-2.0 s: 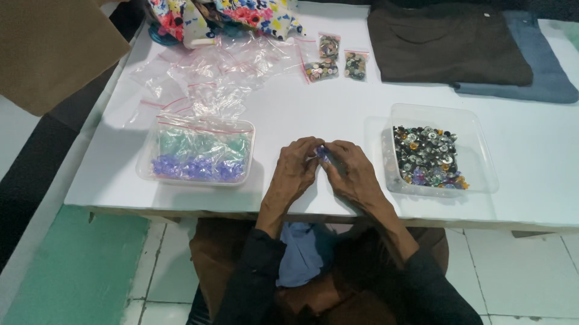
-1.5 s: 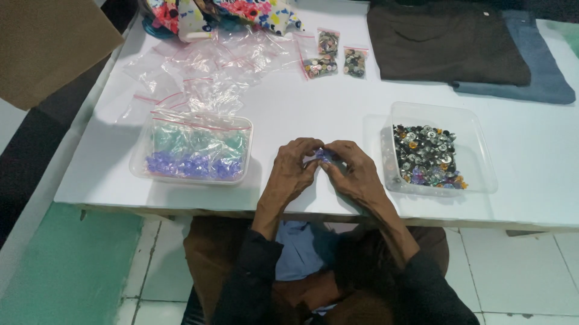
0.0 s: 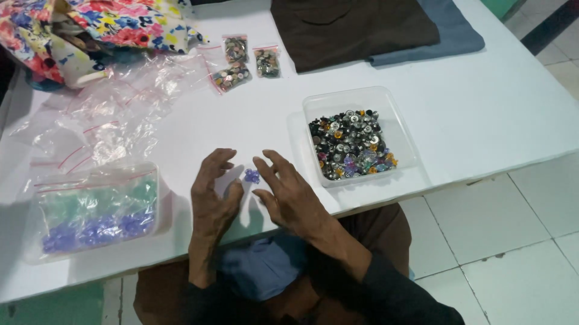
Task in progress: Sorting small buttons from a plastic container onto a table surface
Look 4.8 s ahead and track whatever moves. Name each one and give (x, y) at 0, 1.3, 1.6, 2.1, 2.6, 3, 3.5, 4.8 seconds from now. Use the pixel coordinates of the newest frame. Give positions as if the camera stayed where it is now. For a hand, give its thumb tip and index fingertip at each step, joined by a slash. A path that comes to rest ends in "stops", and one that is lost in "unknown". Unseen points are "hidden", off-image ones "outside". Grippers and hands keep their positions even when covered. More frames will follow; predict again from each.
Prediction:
left hand: (236, 179)/(233, 152) (339, 157)/(346, 157) (341, 151)/(353, 146) (346, 141)/(353, 132) (355, 140)/(361, 129) (356, 143)/(360, 129) (362, 136)/(365, 127) (253, 194)/(249, 194)
right hand: (254, 186)/(252, 157) (377, 159)/(371, 152) (373, 138)/(370, 136) (378, 148)/(369, 142) (378, 134)/(368, 127) (375, 134)/(364, 121) (376, 130)/(367, 127) (264, 191)/(256, 187)

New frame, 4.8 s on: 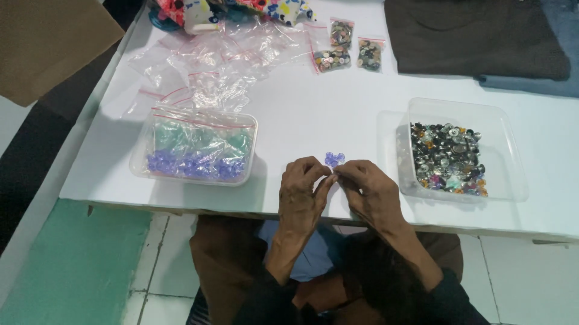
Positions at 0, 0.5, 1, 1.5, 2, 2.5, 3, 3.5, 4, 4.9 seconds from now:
small clear zip bag: hidden hidden hidden hidden hidden hidden hidden (255, 68) (265, 56) (358, 124)
left hand: (334, 176)/(330, 175) (329, 176)/(325, 160) (331, 171)/(327, 149) (330, 174)/(325, 149) (331, 174)/(327, 152) (289, 134)/(292, 116) (283, 122)/(264, 98) (280, 115)/(269, 97) (280, 112)/(274, 100) (341, 130)/(341, 127)
right hand: (340, 177)/(336, 171) (338, 176)/(345, 152) (340, 169)/(332, 149) (340, 170)/(337, 147) (339, 171)/(338, 150) (307, 119)/(304, 112) (244, 80)/(244, 64) (273, 72)/(263, 61) (289, 51)/(279, 46) (376, 101)/(369, 94)

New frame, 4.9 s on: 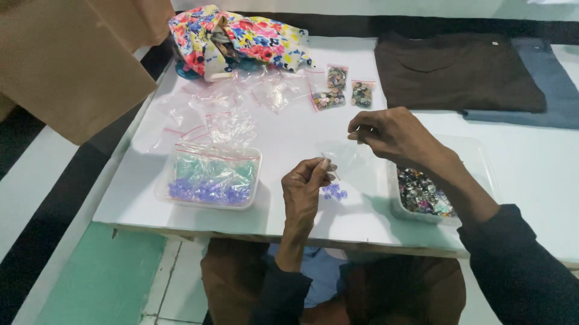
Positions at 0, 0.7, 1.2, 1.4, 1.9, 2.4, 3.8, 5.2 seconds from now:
small clear zip bag: (342, 156) (328, 164) (336, 168) (334, 158) (323, 148) (328, 146) (340, 163) (311, 186)
left hand: (328, 162)/(328, 159) (329, 166)/(328, 163) (331, 169)/(328, 162) (333, 172)/(337, 165) (318, 160)/(325, 153) (326, 163)/(333, 149) (328, 173)/(336, 166) (305, 188)/(292, 190)
right hand: (355, 137)/(350, 132) (339, 169)/(332, 163) (345, 168)/(341, 166) (341, 172)/(339, 163) (349, 162)/(336, 152) (350, 165)/(332, 159) (354, 176)/(342, 172) (351, 197)/(336, 178)

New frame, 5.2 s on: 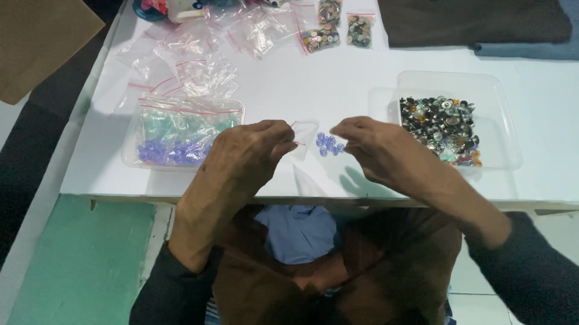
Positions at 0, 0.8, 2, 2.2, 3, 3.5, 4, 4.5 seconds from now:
bunch of small purple buttons: (329, 144) (329, 144) (329, 144) (329, 144) (329, 144) (329, 144) (315, 147) (301, 149)
left hand: (295, 146)/(280, 148) (295, 144)/(295, 138) (294, 140)/(287, 136) (297, 139)/(289, 135) (294, 138)/(285, 134) (300, 136)/(292, 133) (289, 136)/(279, 133) (297, 136)/(288, 130)
right hand: (348, 153)/(331, 132) (350, 132)/(339, 126) (336, 147)/(330, 142) (332, 128)/(328, 118) (332, 146)/(319, 139) (311, 119)/(303, 104) (317, 151)/(314, 145) (303, 117)/(296, 106)

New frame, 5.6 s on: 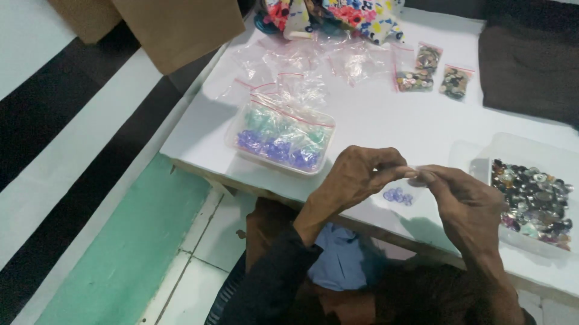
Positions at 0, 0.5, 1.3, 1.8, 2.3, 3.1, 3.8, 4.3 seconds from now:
bunch of small purple buttons: (397, 196) (309, 164) (249, 140) (249, 140) (257, 143) stops
small clear zip bag: (399, 187) (316, 144) (254, 126) (252, 126) (256, 131) stops
left hand: (411, 174)/(403, 174) (325, 116)/(321, 118) (263, 101)/(264, 96) (256, 116)/(247, 87) (250, 132)/(247, 119) (243, 142)/(245, 128) (309, 140)/(309, 132) (524, 205)/(531, 206)
right hand: (423, 173)/(418, 169) (328, 168)/(342, 119) (250, 161)/(249, 128) (248, 161)/(258, 121) (261, 126)/(246, 110) (254, 134)/(250, 113) (327, 106)/(337, 91) (553, 214)/(539, 208)

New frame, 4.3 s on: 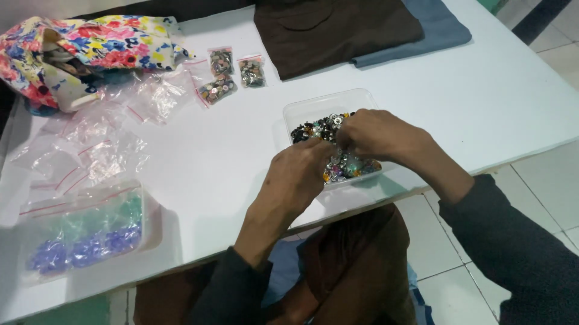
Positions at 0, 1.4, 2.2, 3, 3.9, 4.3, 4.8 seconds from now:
left hand: (325, 159)/(332, 155) (314, 140)/(322, 117) (319, 162)/(328, 145) (335, 138)/(335, 129) (339, 156)/(347, 144) (346, 173)/(348, 164) (337, 172)/(340, 173)
right hand: (354, 149)/(346, 148) (357, 137)/(347, 136) (356, 119)/(347, 117) (345, 128)/(337, 127) (383, 152)/(380, 151) (379, 155)/(379, 158) (381, 145)/(371, 147)

